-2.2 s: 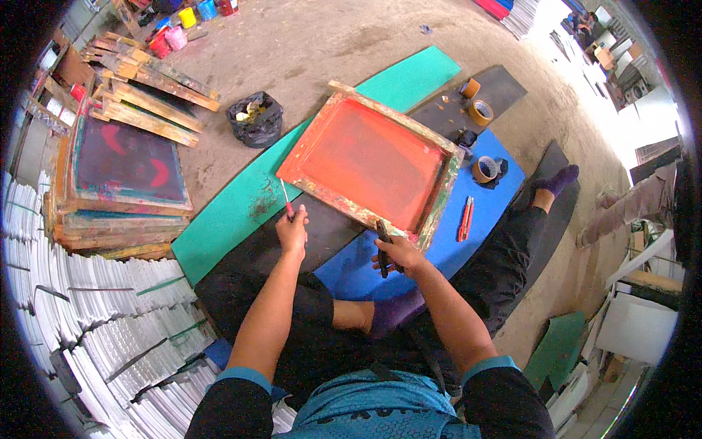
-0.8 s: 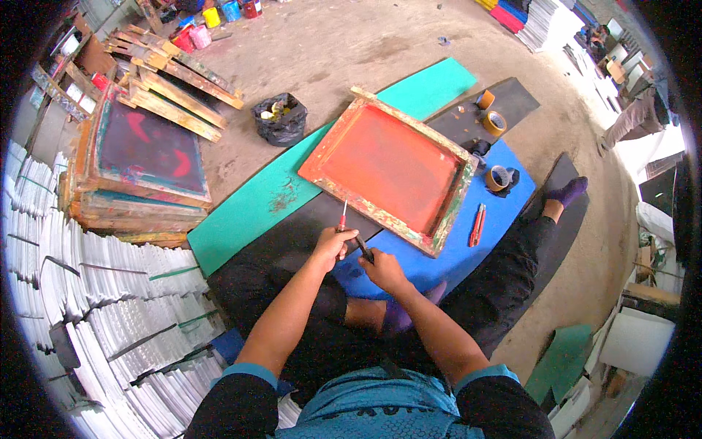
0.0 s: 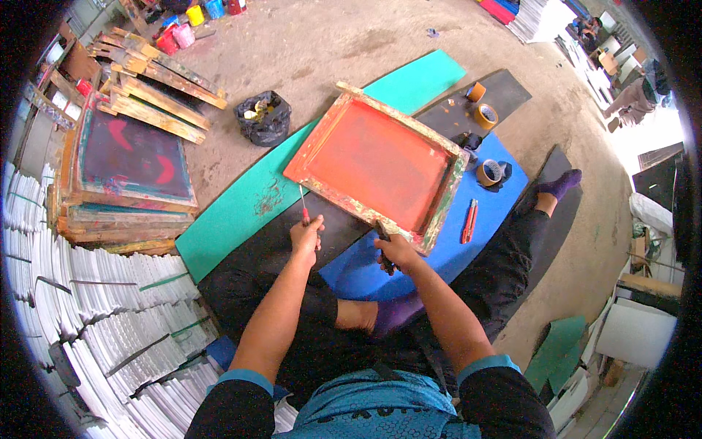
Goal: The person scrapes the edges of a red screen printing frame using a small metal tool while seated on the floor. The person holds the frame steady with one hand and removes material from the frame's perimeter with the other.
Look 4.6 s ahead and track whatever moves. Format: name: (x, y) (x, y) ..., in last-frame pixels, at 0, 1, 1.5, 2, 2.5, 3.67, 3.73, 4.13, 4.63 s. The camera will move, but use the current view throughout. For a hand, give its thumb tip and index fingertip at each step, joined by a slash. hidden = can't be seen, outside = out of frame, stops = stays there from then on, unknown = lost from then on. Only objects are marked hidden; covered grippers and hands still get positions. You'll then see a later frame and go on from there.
red-handled flat screwdriver: (305, 212) (275, 195) (332, 217) (323, 219) (290, 200) (312, 206) (315, 209) (340, 213) (337, 209)
black pliers: (385, 245) (387, 244) (381, 242) (349, 252) (338, 251) (385, 252) (384, 252) (385, 241) (383, 240)
left hand: (322, 217)/(318, 224) (288, 198)/(287, 207) (345, 224)/(341, 235) (335, 234)/(330, 238) (305, 203)/(302, 212) (314, 209)/(311, 220) (324, 214)/(319, 224) (345, 220)/(331, 227) (342, 218)/(333, 226)
right hand: (376, 242)/(379, 246) (377, 238)/(383, 242) (375, 245)/(385, 247) (347, 259)/(356, 254) (328, 258)/(339, 258) (378, 249)/(380, 255) (377, 246)/(379, 253) (376, 239)/(385, 245) (376, 243)/(384, 249)

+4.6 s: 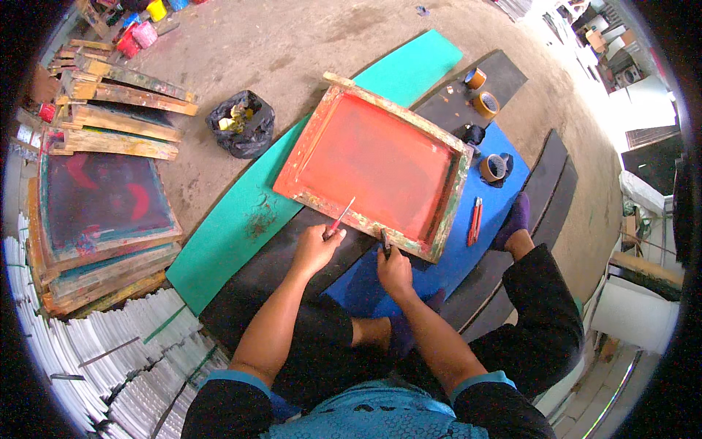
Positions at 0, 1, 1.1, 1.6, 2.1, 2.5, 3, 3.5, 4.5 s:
red-handled flat screwdriver: (337, 223) (247, 199) (271, 199) (336, 225) (332, 223) (336, 219) (274, 199) (269, 200) (315, 212)
black pliers: (386, 248) (350, 261) (367, 261) (382, 252) (381, 250) (365, 252) (320, 243) (351, 256) (383, 249)
left hand: (344, 233)/(334, 242) (265, 202)/(263, 215) (284, 205)/(277, 219) (341, 233)/(326, 241) (342, 232)/(328, 241) (347, 231)/(341, 241) (286, 213)/(283, 220) (279, 208)/(271, 220) (322, 220)/(309, 230)
right hand: (379, 252)/(388, 257) (342, 260)/(345, 262) (359, 259)/(361, 263) (373, 256)/(381, 264) (377, 256)/(387, 262) (360, 257)/(371, 258) (315, 252)/(326, 247) (343, 257)/(345, 260) (378, 253)/(386, 256)

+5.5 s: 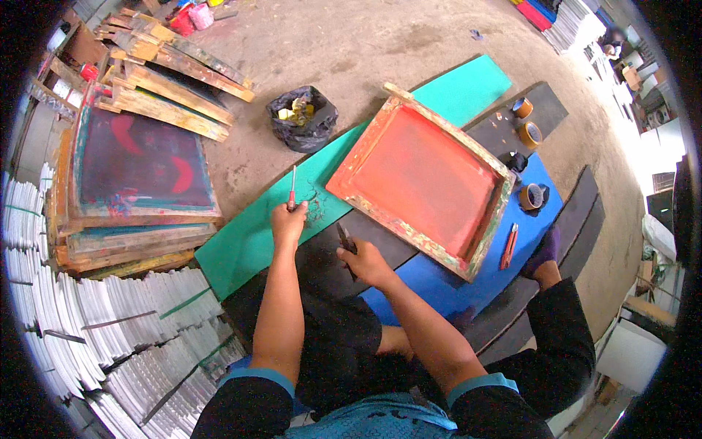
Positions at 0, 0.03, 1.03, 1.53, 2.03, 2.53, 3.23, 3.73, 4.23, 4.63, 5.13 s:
red-handled flat screwdriver: (292, 194) (292, 194) (359, 211) (373, 214) (339, 199) (300, 192) (355, 206) (358, 207) (360, 208) (326, 187) (304, 188)
black pliers: (348, 246) (351, 246) (418, 254) (406, 257) (359, 243) (373, 253) (417, 256) (415, 252) (375, 244) (357, 240) (405, 256)
left hand: (308, 201)/(302, 214) (305, 202)/(299, 215) (363, 220)/(347, 230) (379, 228)/(370, 236) (346, 216)/(341, 223) (309, 198)/(300, 209) (359, 216)/(346, 222) (363, 217)/(350, 226) (368, 224)/(358, 233) (335, 206)/(332, 213) (316, 193)/(313, 206)
right hand: (340, 250)/(348, 250) (342, 252)/(349, 252) (412, 257)/(415, 262) (400, 263)/(409, 262) (353, 253)/(361, 243) (366, 254)/(372, 256) (409, 253)/(409, 256) (411, 254)/(417, 257) (370, 253)/(379, 250) (351, 246)/(359, 240) (397, 255)/(399, 258)

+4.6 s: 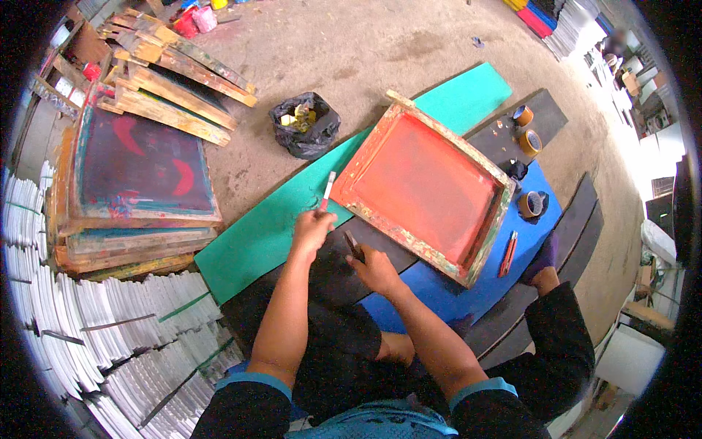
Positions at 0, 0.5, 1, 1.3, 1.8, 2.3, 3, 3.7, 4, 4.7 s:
red-handled flat screwdriver: (326, 198) (303, 198) (340, 208) (344, 209) (364, 218) (327, 199) (330, 202) (362, 221) (361, 221) (337, 204)
black pliers: (356, 250) (404, 266) (408, 263) (406, 259) (385, 256) (353, 242) (392, 262) (410, 261) (406, 261) (360, 248)
left hand: (334, 217)/(331, 223) (315, 203)/(312, 216) (350, 217)/(341, 230) (353, 219)/(345, 230) (373, 231)/(364, 243) (338, 215)/(335, 220) (342, 212)/(337, 221) (368, 232)/(354, 239) (367, 233)/(355, 237) (348, 220)/(342, 227)
right hand: (350, 257)/(358, 251) (396, 265)/(397, 268) (400, 262)/(404, 266) (402, 265)/(410, 270) (380, 262)/(390, 265) (346, 254)/(350, 248) (385, 261)/(390, 265) (401, 262)/(405, 264) (399, 265)/(409, 266) (354, 258)/(362, 253)

